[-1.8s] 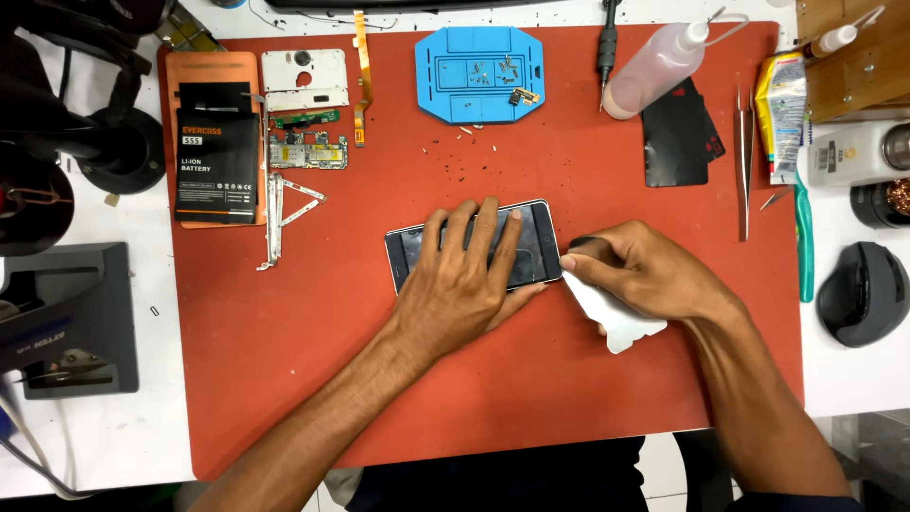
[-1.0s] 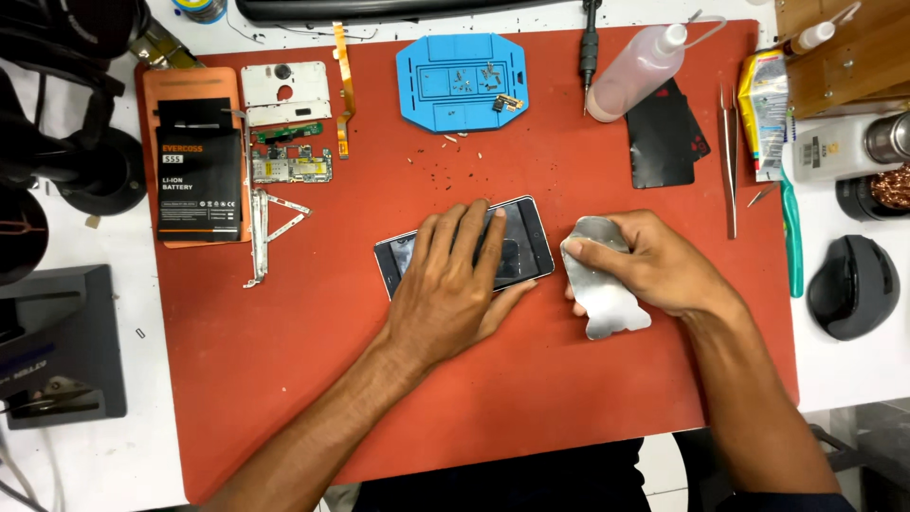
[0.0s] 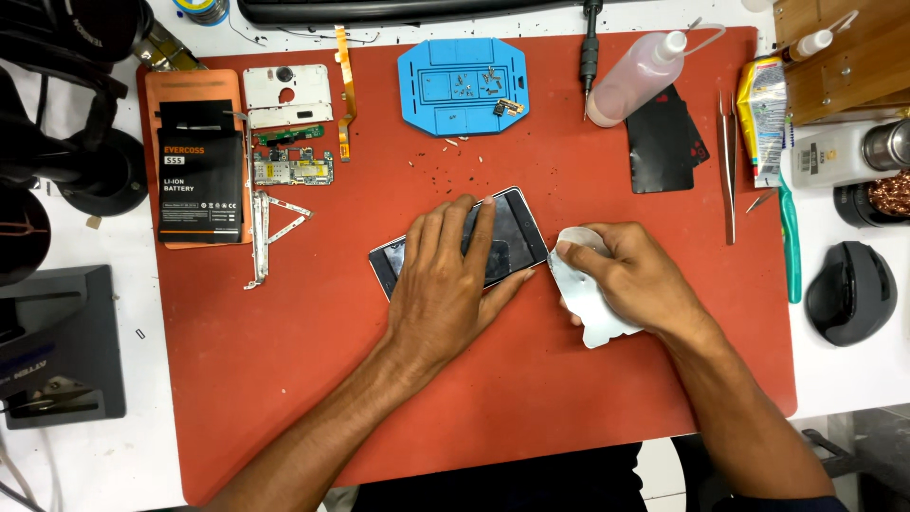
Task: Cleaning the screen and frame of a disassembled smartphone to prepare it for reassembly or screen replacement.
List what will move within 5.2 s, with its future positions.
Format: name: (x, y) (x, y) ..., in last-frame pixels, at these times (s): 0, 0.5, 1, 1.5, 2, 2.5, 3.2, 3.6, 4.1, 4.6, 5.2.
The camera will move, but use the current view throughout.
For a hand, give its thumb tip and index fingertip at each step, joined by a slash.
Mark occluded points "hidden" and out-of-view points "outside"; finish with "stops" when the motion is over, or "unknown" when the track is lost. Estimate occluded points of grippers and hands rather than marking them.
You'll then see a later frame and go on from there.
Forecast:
black smartphone with white frame: (458, 252) (456, 254) (455, 254) (453, 259) (458, 264) (457, 270) (457, 276) (457, 280) (458, 284) stops
thin metal pry card: (593, 286) (584, 289) (574, 293) (572, 286) (579, 293) (577, 296) (575, 297) (574, 298) (575, 296) (576, 293) (577, 288)
left hand: (526, 269)/(491, 205) (526, 266)/(489, 207) (515, 270)/(486, 210) (514, 276)/(489, 219) (511, 294)/(499, 224) (503, 302)/(502, 237) (504, 311)/(504, 249) (504, 319)/(509, 263) (503, 326)/(514, 274) (501, 329)/(516, 282) (500, 329)/(516, 288)
right hand: (561, 252)/(553, 273) (542, 256)/(547, 290) (531, 257)/(538, 301) (535, 247)/(547, 293) (563, 240)/(575, 285) (558, 244)/(567, 286) (554, 244)/(563, 281) (555, 243)/(560, 281) (555, 240)/(562, 279) (556, 236)/(562, 275) (552, 229)/(558, 268)

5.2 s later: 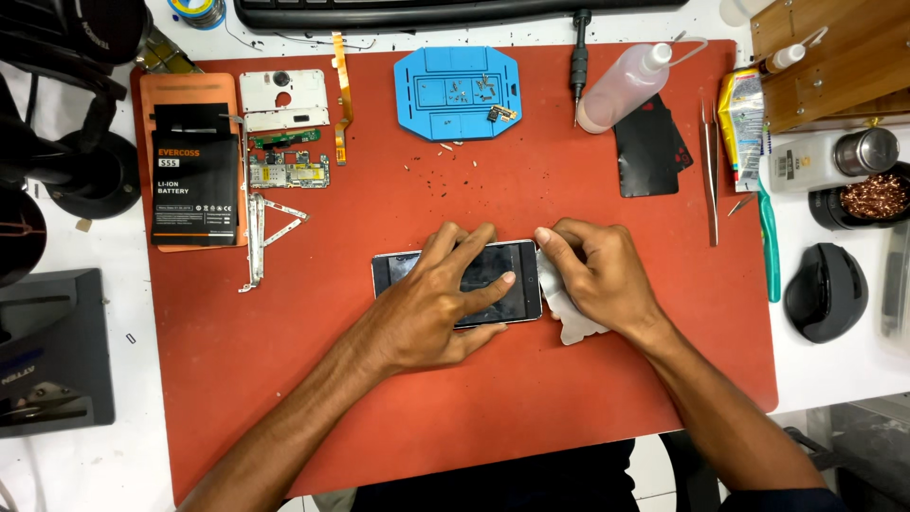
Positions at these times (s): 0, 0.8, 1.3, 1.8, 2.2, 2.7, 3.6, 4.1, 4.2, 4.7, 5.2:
black smartphone with white frame: (456, 287) (458, 278) (460, 277) (462, 280) (464, 282) (464, 283) (462, 283) (459, 280) (460, 278) (462, 266) (467, 269)
thin metal pry card: (572, 287) (580, 268) (576, 277) (579, 279) (581, 280) (579, 282) (574, 291) (576, 291) (580, 283) (580, 260) (580, 257)
left hand: (498, 328)/(514, 287) (521, 306)/(495, 223) (529, 312)/(502, 229) (534, 319)/(508, 235) (537, 325)/(511, 238) (538, 325)/(510, 241) (534, 323)/(508, 240) (535, 318)/(504, 232) (540, 312)/(505, 224) (536, 287)/(503, 214) (543, 299)/(509, 215)
right hand: (547, 230)/(553, 268) (546, 245)/(544, 257) (550, 247)/(543, 274) (552, 246)/(548, 277) (554, 245)/(554, 279) (557, 240)/(563, 272) (551, 242)/(567, 290) (550, 249)/(570, 294) (543, 249)/(558, 292) (563, 224)/(552, 253) (555, 232)/(552, 260)

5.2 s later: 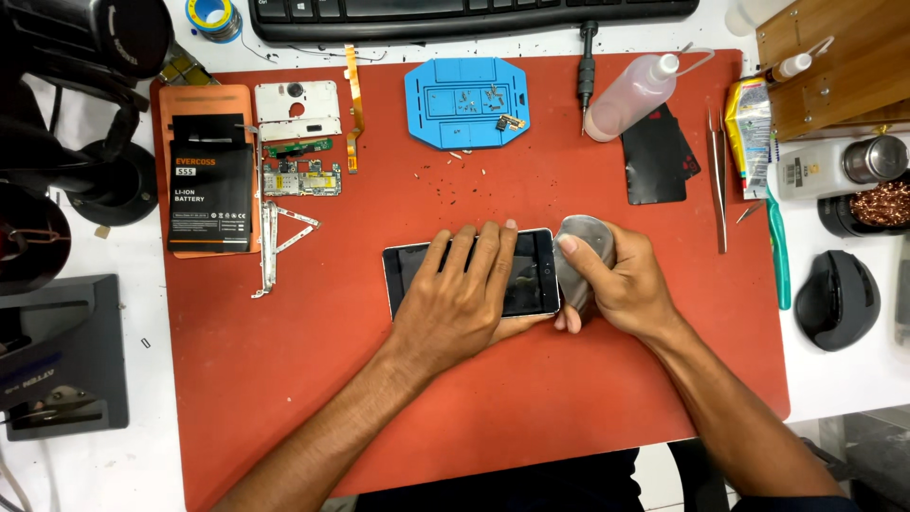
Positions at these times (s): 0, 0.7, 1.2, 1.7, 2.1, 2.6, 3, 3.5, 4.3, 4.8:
black smartphone with white frame: (472, 279) (472, 279) (472, 280) (470, 276) (467, 271) (466, 267) (466, 268) (476, 281) (477, 294) (479, 298)
left hand: (548, 310)/(514, 226) (546, 319)/(517, 228) (545, 316)/(518, 226) (542, 310)/(515, 220) (544, 300)/(506, 212) (545, 297)/(501, 202) (551, 276)/(491, 201) (559, 294)/(505, 219) (559, 323)/(517, 238) (561, 332)/(525, 245)
right hand: (560, 242)/(557, 270) (558, 260)/(558, 287) (560, 270)/(562, 294) (562, 274)/(561, 294) (558, 274)/(559, 293) (555, 272)/(558, 297) (556, 257)/(554, 296) (564, 257)/(557, 290) (555, 258)/(559, 297) (557, 255)/(559, 294)

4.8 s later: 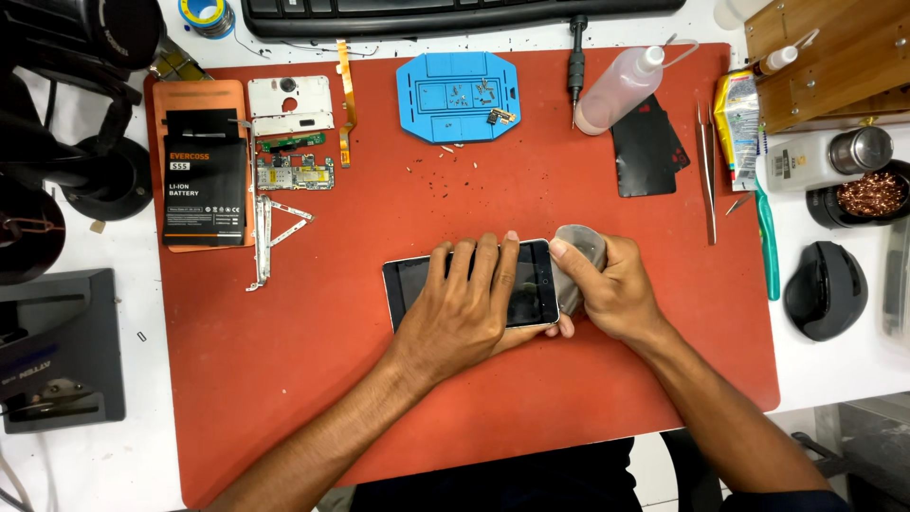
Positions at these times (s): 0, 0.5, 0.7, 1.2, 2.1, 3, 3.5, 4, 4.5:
black smartphone with white frame: (471, 290) (471, 295) (472, 296) (470, 294) (469, 257) (467, 259) (462, 249) (465, 244) (468, 252)
thin metal pry card: (576, 267) (575, 268) (575, 269) (576, 260) (573, 245) (575, 258) (574, 264) (577, 261) (581, 258)
left hand: (552, 323)/(516, 238) (552, 331)/(519, 243) (548, 340)/(520, 244) (548, 336)/(520, 240) (526, 302)/(490, 208) (525, 302)/(489, 211) (526, 286)/(478, 200) (534, 269)/(470, 192) (537, 277)/(473, 200)
right hand: (547, 247)/(550, 286) (558, 244)/(566, 280) (557, 242)/(564, 281) (547, 239)/(561, 277) (560, 220)/(562, 248) (549, 237)/(557, 274) (545, 249)/(559, 285) (549, 236)/(552, 278) (549, 223)/(546, 269)

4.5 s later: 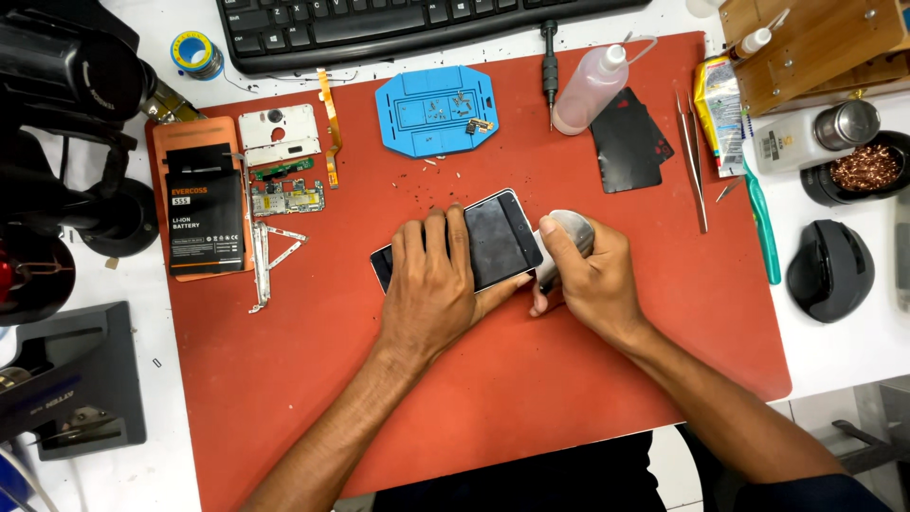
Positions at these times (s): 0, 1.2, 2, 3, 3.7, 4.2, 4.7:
black smartphone with white frame: (456, 257) (438, 256) (436, 269) (440, 278) (454, 293) (448, 280) (449, 279)
thin metal pry card: (563, 255) (557, 276) (551, 283) (548, 276) (593, 217) (581, 240) (599, 240)
left hand: (526, 276)/(457, 206) (497, 299)/(457, 203) (500, 319)/(464, 229) (499, 328)/(469, 237) (504, 350)/(484, 259) (504, 326)/(480, 240) (506, 323)/(482, 239)
right hand: (530, 223)/(531, 268) (536, 248)/(542, 269) (526, 241)/(530, 268) (529, 234)/(534, 270) (613, 169)/(601, 199) (543, 235)/(564, 196) (553, 236)/(576, 204)

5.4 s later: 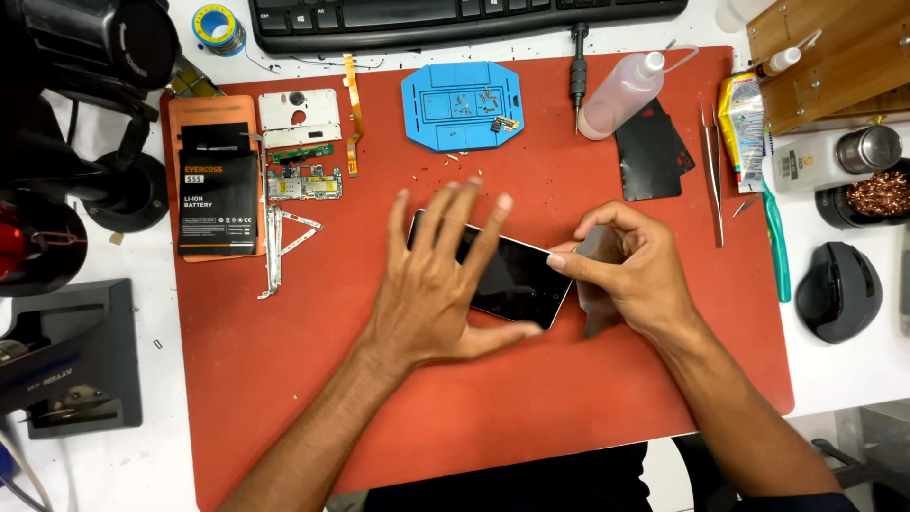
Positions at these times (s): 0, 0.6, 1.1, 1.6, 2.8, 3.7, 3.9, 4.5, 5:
black smartphone with white frame: (485, 270) (445, 261) (474, 286) (484, 297) (485, 275) stops
thin metal pry card: (599, 277) (595, 269) (637, 229) (601, 251) (548, 219) (560, 210) (556, 214) (546, 216) (543, 217)
left hand: (543, 321)/(498, 197) (527, 315)/(433, 168) (527, 373)/(502, 220) (527, 386)/(523, 232) (524, 360)/(508, 218) (528, 358)/(507, 213) (530, 360)/(507, 212) (529, 360)/(506, 219) (528, 359)/(504, 218)
right hand: (552, 257)/(581, 243) (553, 247)/(579, 240) (636, 206)/(653, 182) (574, 229)/(578, 237) (516, 190)/(533, 219) (530, 181)/(536, 195) (523, 184)/(531, 206) (514, 190)/(532, 218) (514, 196)/(529, 224)

